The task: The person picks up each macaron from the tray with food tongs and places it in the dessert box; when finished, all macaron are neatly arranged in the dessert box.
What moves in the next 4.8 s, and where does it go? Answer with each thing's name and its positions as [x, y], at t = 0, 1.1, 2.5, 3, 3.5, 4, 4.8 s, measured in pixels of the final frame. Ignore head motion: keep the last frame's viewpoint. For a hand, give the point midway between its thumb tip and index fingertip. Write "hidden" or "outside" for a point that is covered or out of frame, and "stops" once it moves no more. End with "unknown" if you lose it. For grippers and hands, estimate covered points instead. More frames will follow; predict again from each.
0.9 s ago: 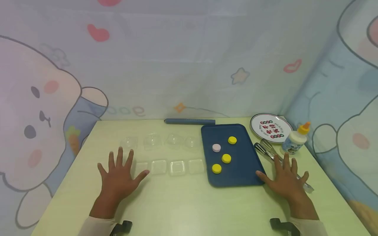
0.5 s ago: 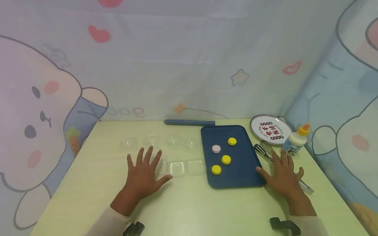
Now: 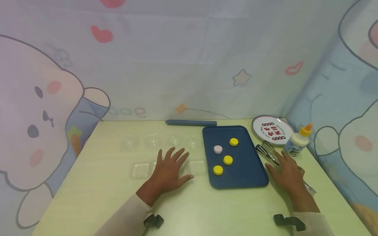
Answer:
metal food tongs: [283, 166] [283, 166] [258, 166] [254, 169] [253, 170] [253, 170] [248, 169]
right hand: [264, 155] [271, 160] [253, 162] [247, 166] [245, 167] stops

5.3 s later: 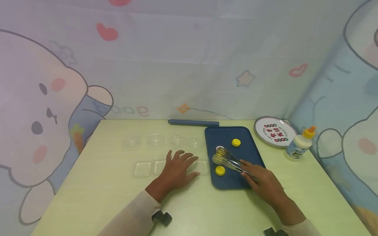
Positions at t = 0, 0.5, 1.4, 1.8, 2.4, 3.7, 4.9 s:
metal food tongs: [243, 170] [233, 168] [226, 172] [226, 172] [231, 169] [248, 173] [250, 173]
yellow macaron: [219, 157] [207, 158] [202, 163] [200, 165] stops
left hand: [196, 162] [196, 161] [196, 161] [196, 161] [195, 160] [181, 161] [181, 162]
right hand: [236, 168] [224, 165] [219, 169] [218, 169] [223, 166] [239, 168] [240, 169]

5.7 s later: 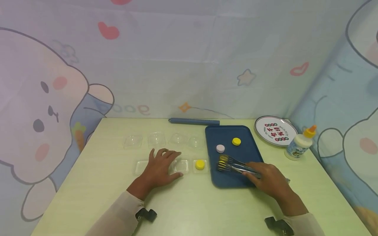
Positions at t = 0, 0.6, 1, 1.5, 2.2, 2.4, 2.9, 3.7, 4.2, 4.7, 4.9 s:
metal food tongs: [250, 171] [249, 166] [239, 161] [221, 160] [211, 162] [209, 163] [208, 165] [207, 165] [216, 162] [229, 160] [234, 159]
yellow macaron: [223, 163] [221, 157] [212, 154] [194, 156] [185, 159] [183, 160] [182, 163] [181, 165] stops
left hand: [181, 160] [179, 160] [178, 159] [177, 159] [177, 159] [177, 159] [177, 159] [178, 159] [171, 159] [164, 158] [162, 158]
right hand: [240, 167] [239, 162] [230, 159] [213, 158] [203, 161] [201, 161] [200, 163] [199, 162] [207, 158] [220, 156] [224, 155]

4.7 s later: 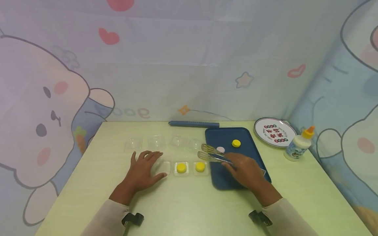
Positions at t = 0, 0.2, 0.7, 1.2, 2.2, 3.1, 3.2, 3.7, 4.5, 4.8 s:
metal food tongs: [229, 161] [234, 160] [245, 157] [255, 157] [256, 159] [253, 158] [253, 157] [250, 156] [232, 160] [221, 162]
yellow macaron: [236, 144] [236, 144] [236, 144] [236, 144] [239, 142] [235, 141] [235, 140] [230, 138] [207, 143] [195, 147]
right hand: [220, 158] [224, 157] [237, 152] [245, 151] [246, 152] [245, 151] [244, 150] [241, 150] [222, 154] [212, 156]

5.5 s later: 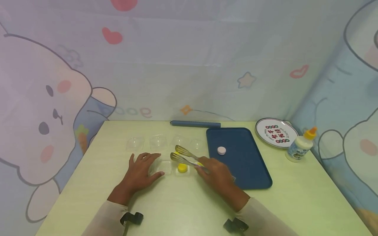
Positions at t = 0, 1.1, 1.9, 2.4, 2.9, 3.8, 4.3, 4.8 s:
metal food tongs: [203, 166] [189, 168] [190, 169] [189, 168] [197, 165] [222, 163] [238, 164] [246, 164]
yellow macaron: [177, 155] [165, 161] [167, 166] stops
right hand: [195, 161] [183, 164] [183, 165] [182, 164] [189, 160] [213, 157] [228, 157] [236, 156]

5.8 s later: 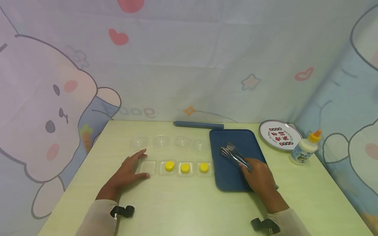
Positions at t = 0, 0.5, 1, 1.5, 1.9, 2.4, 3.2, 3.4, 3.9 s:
metal food tongs: [249, 167] [249, 167] [248, 167] [248, 164] [244, 162] [227, 161] [195, 162] [187, 163] [173, 166]
pink macaron: [227, 151] [227, 151] [227, 149] [226, 146] [221, 145] [201, 146] [171, 152] [163, 154] [148, 160]
right hand: [238, 159] [238, 159] [239, 159] [238, 157] [233, 156] [216, 156] [189, 160] [182, 162] [168, 163]

